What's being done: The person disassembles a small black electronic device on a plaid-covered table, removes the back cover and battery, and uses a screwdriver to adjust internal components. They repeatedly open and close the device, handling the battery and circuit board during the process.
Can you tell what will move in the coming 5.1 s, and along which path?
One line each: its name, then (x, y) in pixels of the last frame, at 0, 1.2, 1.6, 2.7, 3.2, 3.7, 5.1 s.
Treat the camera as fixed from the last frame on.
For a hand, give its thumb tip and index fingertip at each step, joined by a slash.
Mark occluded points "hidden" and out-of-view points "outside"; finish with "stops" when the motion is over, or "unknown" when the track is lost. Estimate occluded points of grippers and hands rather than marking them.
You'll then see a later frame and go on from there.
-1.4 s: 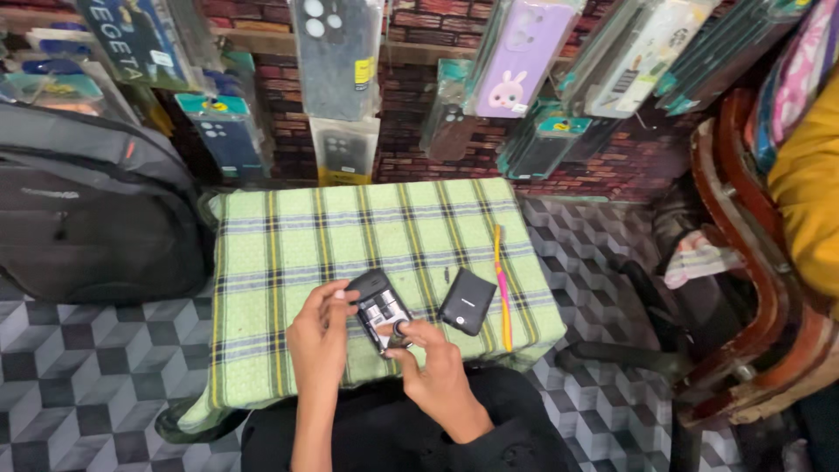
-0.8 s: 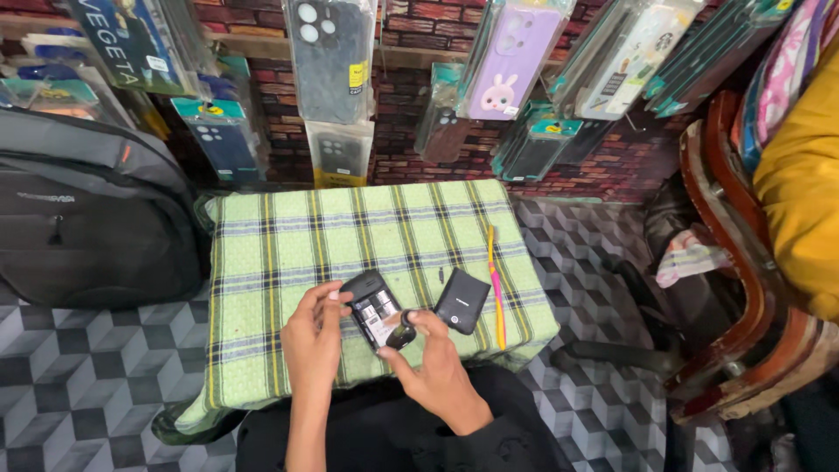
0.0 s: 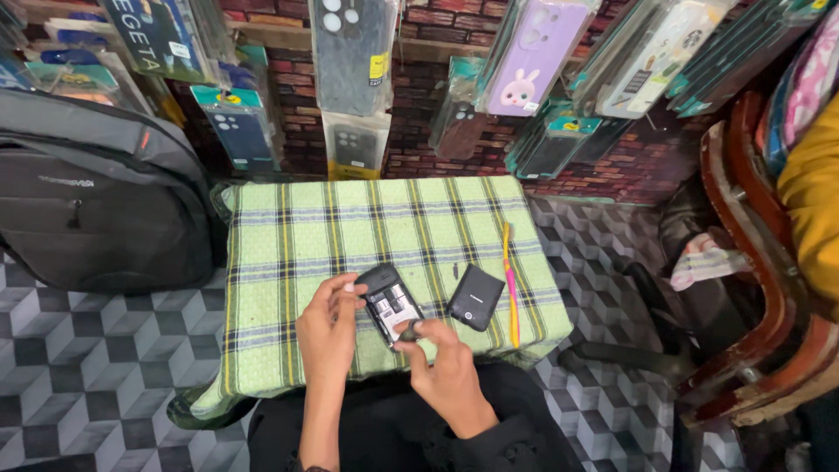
black phone back cover: (476, 296) (476, 296) (476, 296) (476, 296) (471, 293) (424, 319) (394, 318)
black and yellow screwdriver: (410, 333) (402, 322) (399, 330) (501, 300) (470, 313) (436, 327) (415, 327)
left hand: (348, 287)/(354, 275) (343, 284)/(351, 274) (345, 282)/(357, 275) (383, 310)/(357, 283) (385, 315)/(356, 267) (375, 293)/(354, 270) (363, 291)/(353, 268)
right hand: (401, 335)/(420, 317) (394, 342)/(407, 312) (401, 339)/(405, 316) (480, 307)/(501, 274) (445, 314)/(483, 276) (415, 354)/(438, 301) (387, 351)/(409, 309)

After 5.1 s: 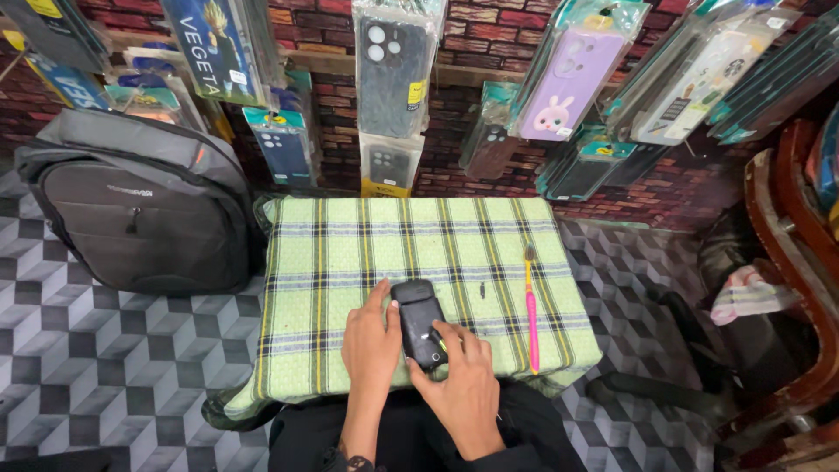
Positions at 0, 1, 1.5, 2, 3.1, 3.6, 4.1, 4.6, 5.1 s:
small black mobile phone: (417, 319) (418, 314) (420, 315) (426, 313) (398, 297) (409, 305) (411, 305) (407, 300) (399, 298)
black phone back cover: (422, 332) (423, 328) (423, 329) (424, 328) (397, 313) (411, 319) (416, 318) (418, 321) (513, 297)
black and yellow screwdriver: (442, 342) (452, 336) (452, 332) (457, 326) (469, 342) (449, 360) (427, 379) (444, 388) (529, 330)
left hand: (393, 304)/(384, 281) (412, 327)/(385, 281) (421, 324)/(384, 273) (422, 311)/(392, 256) (337, 267)/(410, 261) (366, 274)/(423, 259) (368, 278)/(411, 255) (362, 277)/(406, 250) (360, 270)/(392, 244)
right hand: (413, 364)/(437, 323) (416, 365)/(442, 321) (416, 365)/(445, 305) (424, 361)/(450, 309) (434, 344)/(454, 318) (423, 363)/(412, 325) (431, 352)/(420, 315) (443, 355)/(424, 326) (520, 320)/(512, 297)

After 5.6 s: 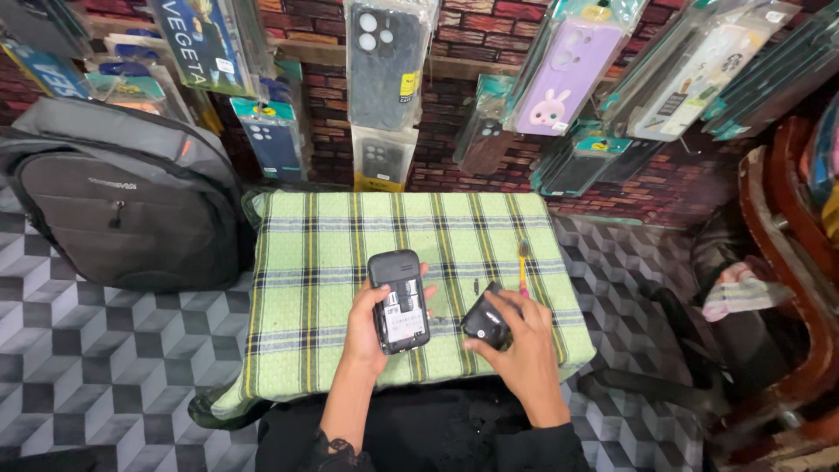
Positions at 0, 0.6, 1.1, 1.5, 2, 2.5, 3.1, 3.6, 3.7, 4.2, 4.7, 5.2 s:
small black mobile phone: (399, 300) (398, 304) (404, 311) (413, 323) stops
black and yellow screwdriver: (498, 337) (456, 381) (467, 327) (451, 337) (427, 349) (430, 345) (434, 347) (429, 348) (428, 349) (430, 348) (431, 342) (431, 341)
left hand: (386, 288)/(405, 261) (381, 279)/(407, 265) (401, 291)/(394, 272) (402, 304)/(387, 278) (373, 287)/(370, 268) (373, 285)/(371, 266) (376, 284)/(373, 263) (376, 283)/(374, 264) (377, 283)/(374, 263) (377, 284)/(374, 264) (379, 286)/(379, 269) (392, 293)/(395, 277)
right hand: (466, 346)/(489, 296) (445, 359)/(440, 332) (451, 342)/(515, 314) (440, 347)/(476, 322) (414, 356)/(438, 339) (417, 353)/(439, 335) (419, 355)/(445, 335) (413, 355)/(439, 337) (413, 355)/(437, 336) (416, 358)/(434, 331) (429, 354)/(446, 329) (433, 345)/(446, 326)

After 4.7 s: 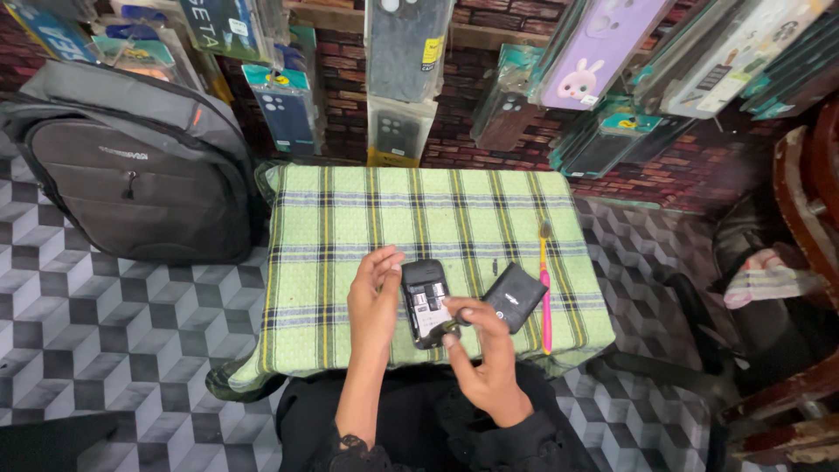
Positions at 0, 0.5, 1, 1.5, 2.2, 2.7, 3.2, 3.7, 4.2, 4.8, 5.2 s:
black and yellow screwdriver: (450, 326) (450, 325) (456, 320) (450, 325) (445, 318) (450, 321) (445, 318) (445, 323) (443, 324) (467, 311) (487, 296)
left hand: (395, 268)/(395, 250) (408, 275)/(410, 258) (408, 274)/(410, 259) (413, 277)/(416, 262) (411, 281)/(415, 264) (410, 280)/(414, 263) (408, 276)/(411, 264) (406, 279)/(410, 264) (404, 277)/(407, 262) (407, 283)/(407, 262) (418, 330)/(418, 323)
right hand: (446, 339)/(466, 313) (451, 330)/(466, 311) (458, 328)/(477, 308) (456, 329)/(462, 307) (442, 329)/(459, 297) (449, 327)/(464, 300) (446, 327)/(462, 302) (447, 335)/(459, 305) (440, 331)/(452, 298) (458, 325)/(489, 292) (477, 309)/(520, 275)

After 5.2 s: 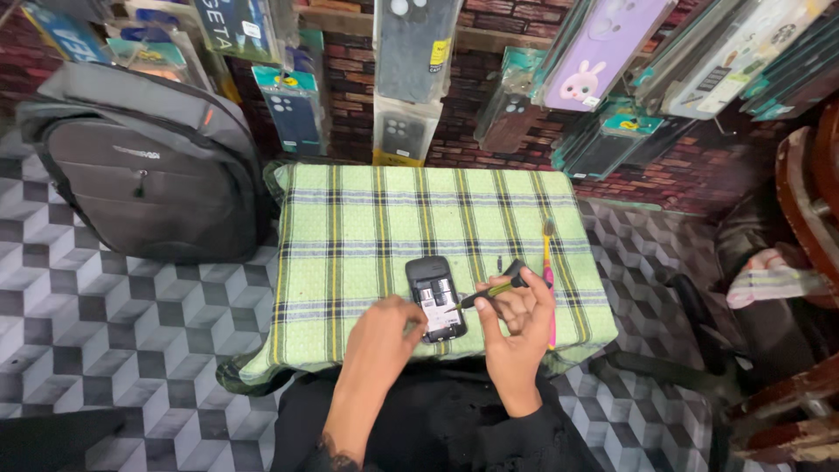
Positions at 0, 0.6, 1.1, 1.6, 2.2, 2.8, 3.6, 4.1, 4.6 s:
black and yellow screwdriver: (489, 292) (479, 286) (477, 287) (479, 286) (481, 283) (462, 306) (454, 308) (449, 309) (445, 313)
left hand: (421, 326)/(421, 319) (422, 337)/(419, 330) (422, 338)/(423, 326) (423, 342)/(424, 320) (426, 345)/(424, 319) (395, 317)/(393, 309) stops
right hand: (480, 305)/(522, 271) (465, 302)/(494, 264) (464, 302)/(494, 263) (466, 299)/(501, 261) (466, 295)/(504, 257) (456, 317)/(477, 283) (449, 319)/(465, 286) (442, 318)/(456, 283) (443, 320)/(455, 295)

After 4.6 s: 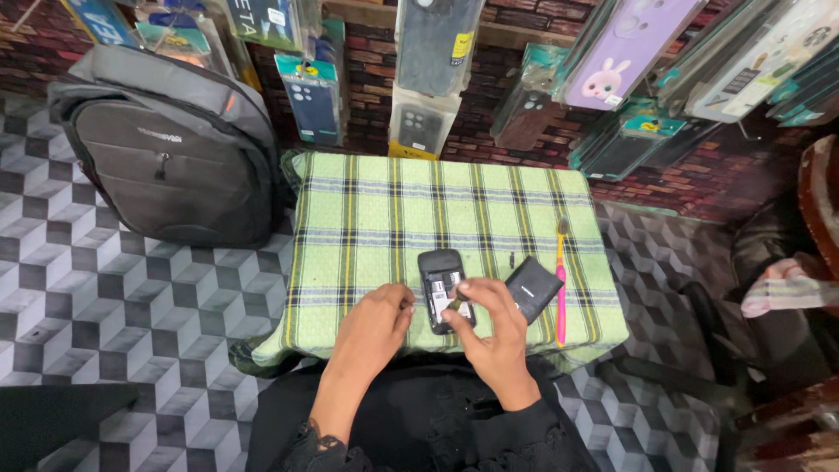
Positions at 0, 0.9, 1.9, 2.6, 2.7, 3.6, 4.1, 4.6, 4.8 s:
black and yellow screwdriver: (455, 302) (481, 296) (461, 307) (457, 311) stops
left hand: (410, 308)/(408, 300) (413, 315)/(417, 304) (390, 295)/(395, 286) (395, 291)/(391, 276) (395, 290)/(391, 275) (378, 280)/(383, 271) (380, 280)/(384, 270) stops
right hand: (452, 309)/(466, 284) (467, 313)/(499, 277) (452, 320)/(468, 284) (450, 323)/(461, 290) (450, 326)/(458, 295) (456, 326)/(473, 304) stops

